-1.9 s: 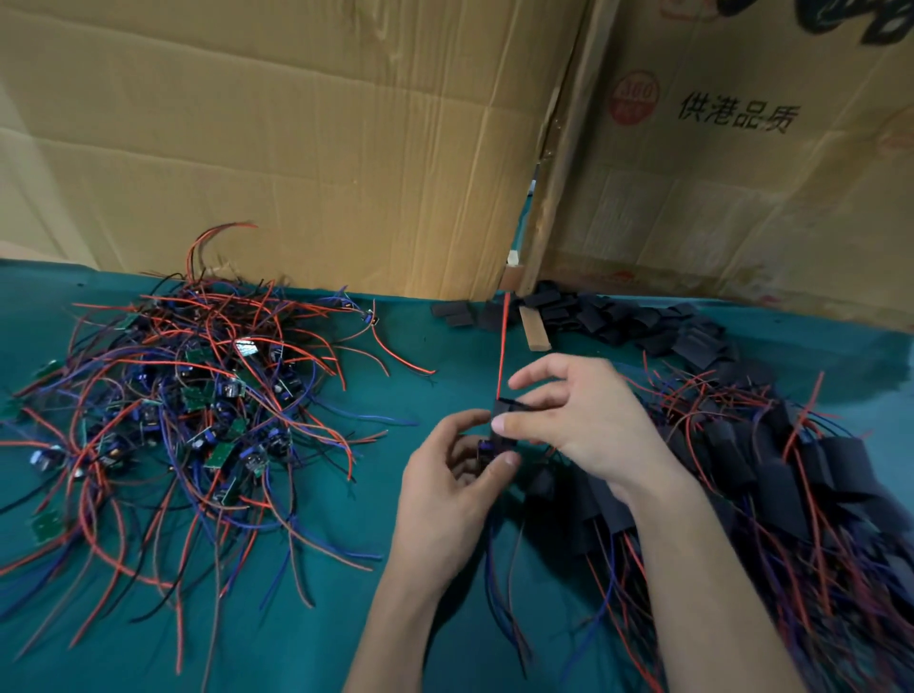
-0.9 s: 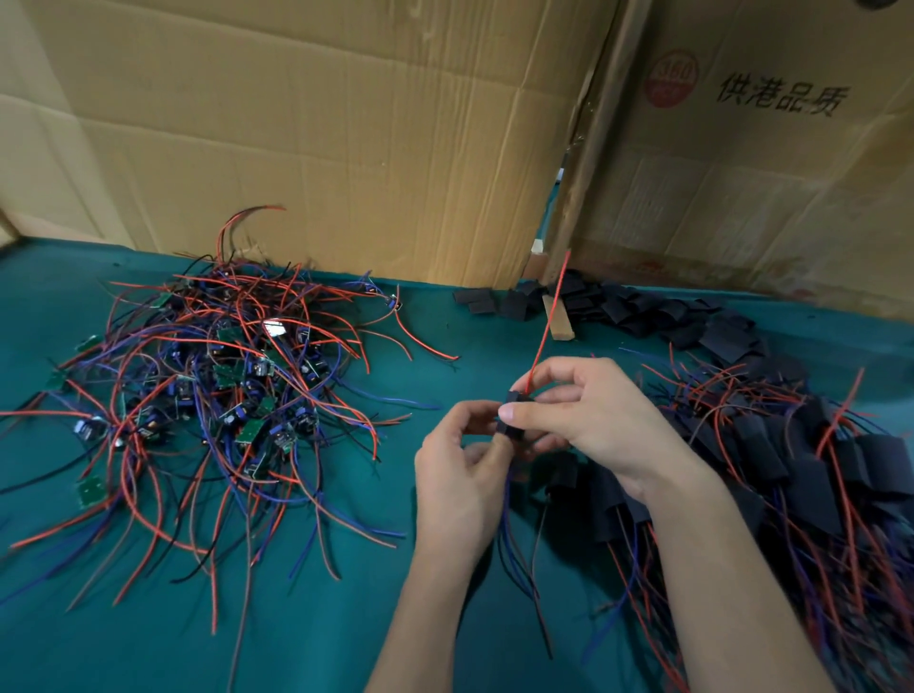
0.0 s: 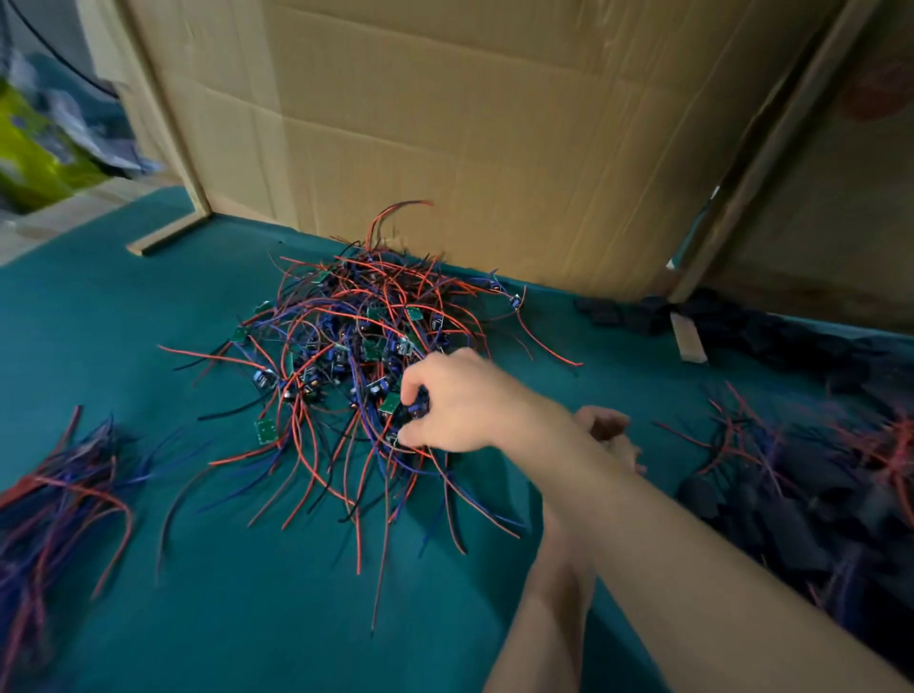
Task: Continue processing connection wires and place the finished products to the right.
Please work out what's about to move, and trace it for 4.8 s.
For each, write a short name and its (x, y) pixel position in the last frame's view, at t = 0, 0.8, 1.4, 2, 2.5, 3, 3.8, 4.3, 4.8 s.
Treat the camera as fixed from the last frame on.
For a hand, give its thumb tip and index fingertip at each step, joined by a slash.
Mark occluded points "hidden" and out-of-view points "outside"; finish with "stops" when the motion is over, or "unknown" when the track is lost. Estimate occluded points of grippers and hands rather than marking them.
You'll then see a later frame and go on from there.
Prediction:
small circuit board with wires: (416, 410) (617, 423) (607, 449) (598, 451) (609, 459) (622, 466) (617, 443) (628, 433) (618, 437)
black insulation sleeve: hidden hidden (633, 318) (762, 295) (745, 360) (740, 357) (635, 416) (645, 413) (633, 421)
right hand: (409, 428)/(401, 401) (617, 437)/(617, 417) (631, 337)/(630, 297) (712, 305)/(716, 281) (752, 351)/(742, 325) (751, 343)/(748, 342) (615, 419)/(636, 406) (615, 405)/(646, 412) (612, 416)/(637, 418)

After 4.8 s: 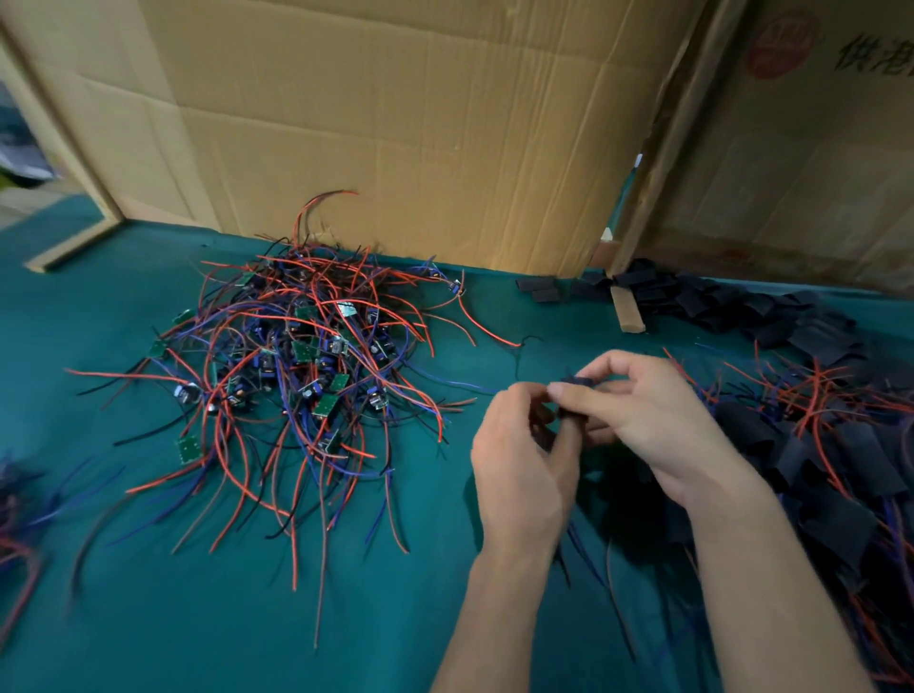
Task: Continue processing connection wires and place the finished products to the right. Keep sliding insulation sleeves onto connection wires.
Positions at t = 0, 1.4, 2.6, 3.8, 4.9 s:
small circuit board with wires: hidden (460, 330) (552, 422) (516, 422) (524, 419)
left hand: (572, 410)/(562, 400) (541, 425)/(553, 413) (541, 404)/(564, 398) (521, 393)/(526, 382) (520, 406)/(547, 392)
right hand: (548, 394)/(572, 394) (455, 328)/(459, 334) (577, 357)/(577, 364) (553, 311)/(566, 292) (528, 370)/(543, 360)

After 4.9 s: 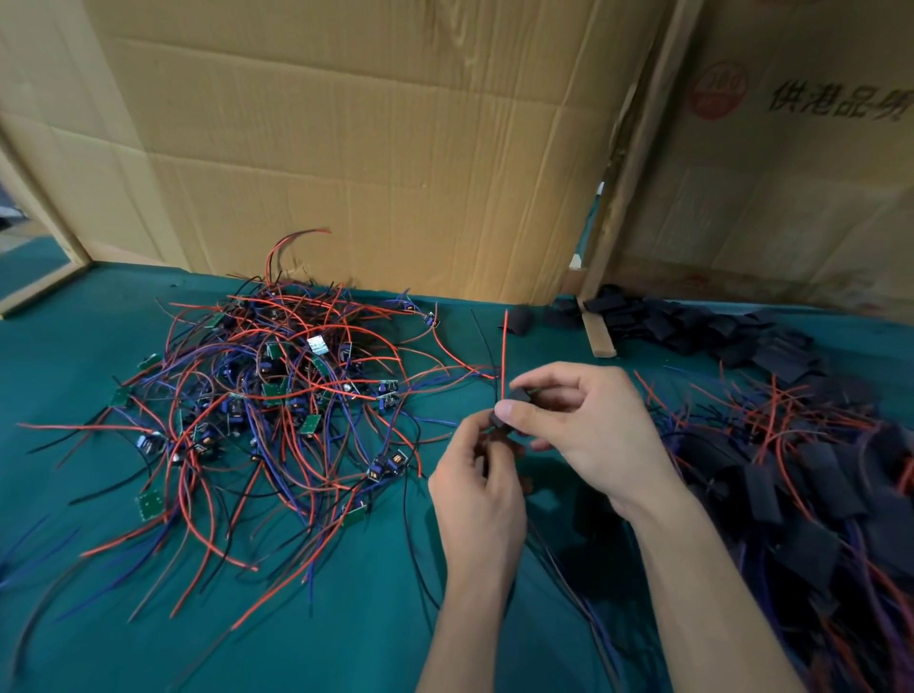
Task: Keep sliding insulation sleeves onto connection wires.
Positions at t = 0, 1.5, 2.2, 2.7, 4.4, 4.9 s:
small circuit board with wires: (496, 454) (522, 453) (525, 426) (521, 432) hidden hidden
black insulation sleeve: (511, 407) (534, 426) (535, 404) (525, 417) hidden hidden
left hand: (491, 441)/(517, 426) (518, 472)/(527, 417) (517, 430)/(522, 437) (527, 445)/(504, 433) unknown
right hand: (496, 406)/(511, 394) (510, 421)/(531, 411) (525, 396)/(533, 399) (502, 402)/(515, 396) (433, 472)/(417, 471) (382, 493)/(386, 467)

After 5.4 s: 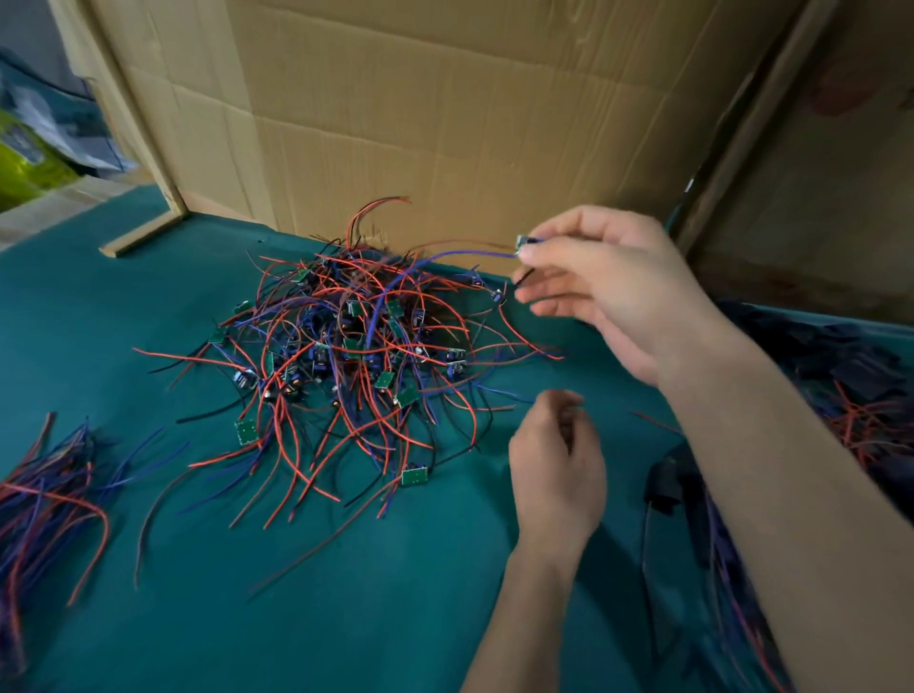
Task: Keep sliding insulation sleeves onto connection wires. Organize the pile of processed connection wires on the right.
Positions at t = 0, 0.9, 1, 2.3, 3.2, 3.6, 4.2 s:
small circuit board with wires: (527, 246) (584, 436) (587, 439) (592, 441) (588, 440) (591, 442) (597, 423)
black insulation sleeve: (586, 312) (581, 312) (581, 317) (673, 310) (642, 305) (642, 312) (622, 379)
left hand: (577, 412)/(590, 407) (557, 393)/(586, 394) (568, 391)/(596, 392) (607, 416)/(614, 381) (600, 417)/(612, 393) (607, 420)/(609, 387) (625, 428)/(601, 394)
right hand: (515, 253)/(528, 246) (567, 326)/(569, 297) (568, 326)/(571, 310) (673, 298)/(699, 290) (642, 317)/(660, 312) (639, 323)/(665, 317) (620, 369)/(651, 325)

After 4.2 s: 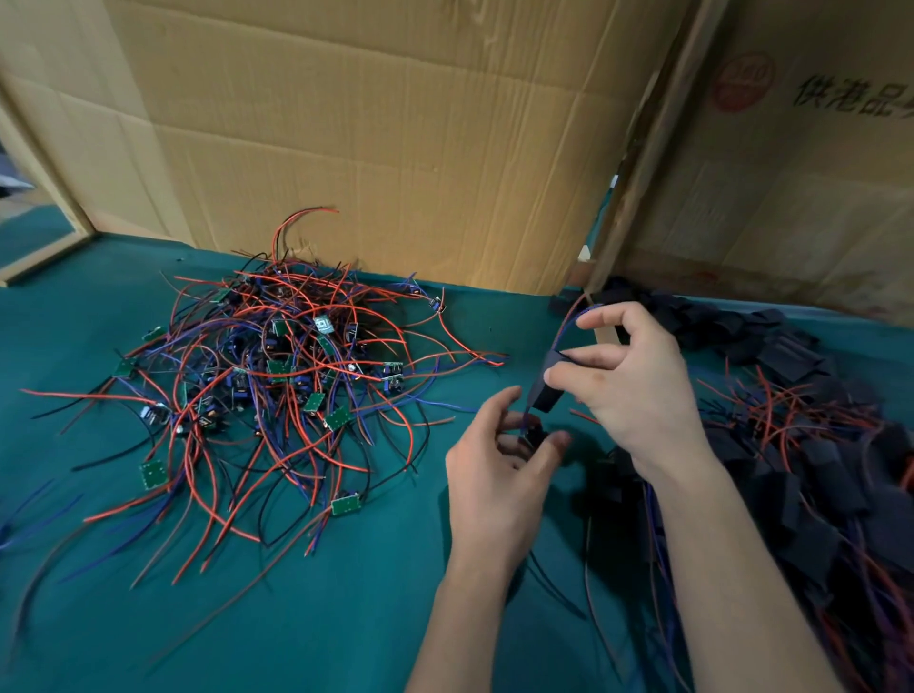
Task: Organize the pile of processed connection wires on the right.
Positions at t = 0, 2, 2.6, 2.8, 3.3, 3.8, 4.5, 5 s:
small circuit board with wires: (337, 417) (326, 419) (419, 222) (501, 372) (493, 432) (488, 435) (481, 435) (479, 434)
black insulation sleeve: hidden hidden hidden hidden hidden (570, 294) (596, 308) (496, 415)
right hand: (548, 374)/(577, 327) (367, 417)/(333, 405) (432, 215)/(426, 212) (511, 364)/(504, 365) (543, 330)/(539, 338) (569, 322)/(570, 318) (586, 320)/(578, 321) (513, 412)/(513, 397)

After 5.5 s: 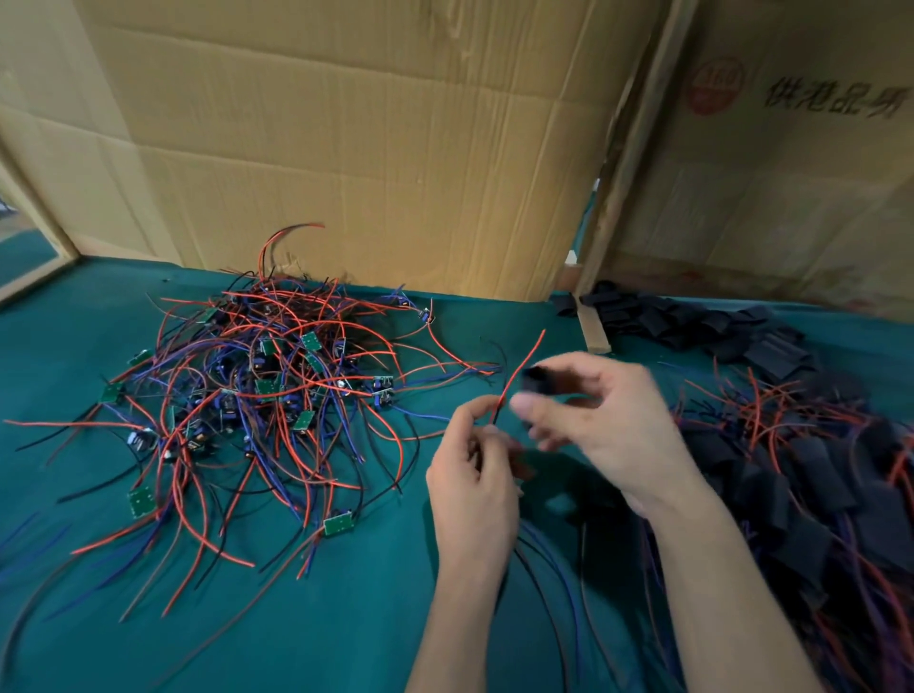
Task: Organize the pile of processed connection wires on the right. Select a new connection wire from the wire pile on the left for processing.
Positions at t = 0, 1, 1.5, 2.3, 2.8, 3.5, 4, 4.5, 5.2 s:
small circuit board with wires: (480, 454) (505, 455) (509, 463) (497, 443) (521, 421) (558, 404) hidden hidden hidden
black insulation sleeve: (540, 381) (623, 347) (624, 348) (510, 419) (563, 383) (561, 393) hidden hidden hidden
small circuit board with wires: (383, 386) (383, 386) (383, 386) (383, 386) (383, 386) (383, 386) (383, 386) (407, 328) (485, 444)
left hand: (485, 437)/(509, 408) (513, 444)/(549, 422) (522, 458)/(561, 428) (494, 462)/(499, 407) (523, 432)/(512, 436) (537, 428)/(526, 433) (499, 443)/(504, 434) (507, 448)/(519, 437) (478, 419)/(503, 417)
right hand: (515, 406)/(526, 386) (619, 327)/(630, 347) (621, 326)/(633, 349) (488, 422)/(504, 417) (549, 373)/(562, 375) (540, 380)/(551, 393) (405, 392)/(396, 384) (398, 338)/(417, 335) (530, 356)/(529, 364)

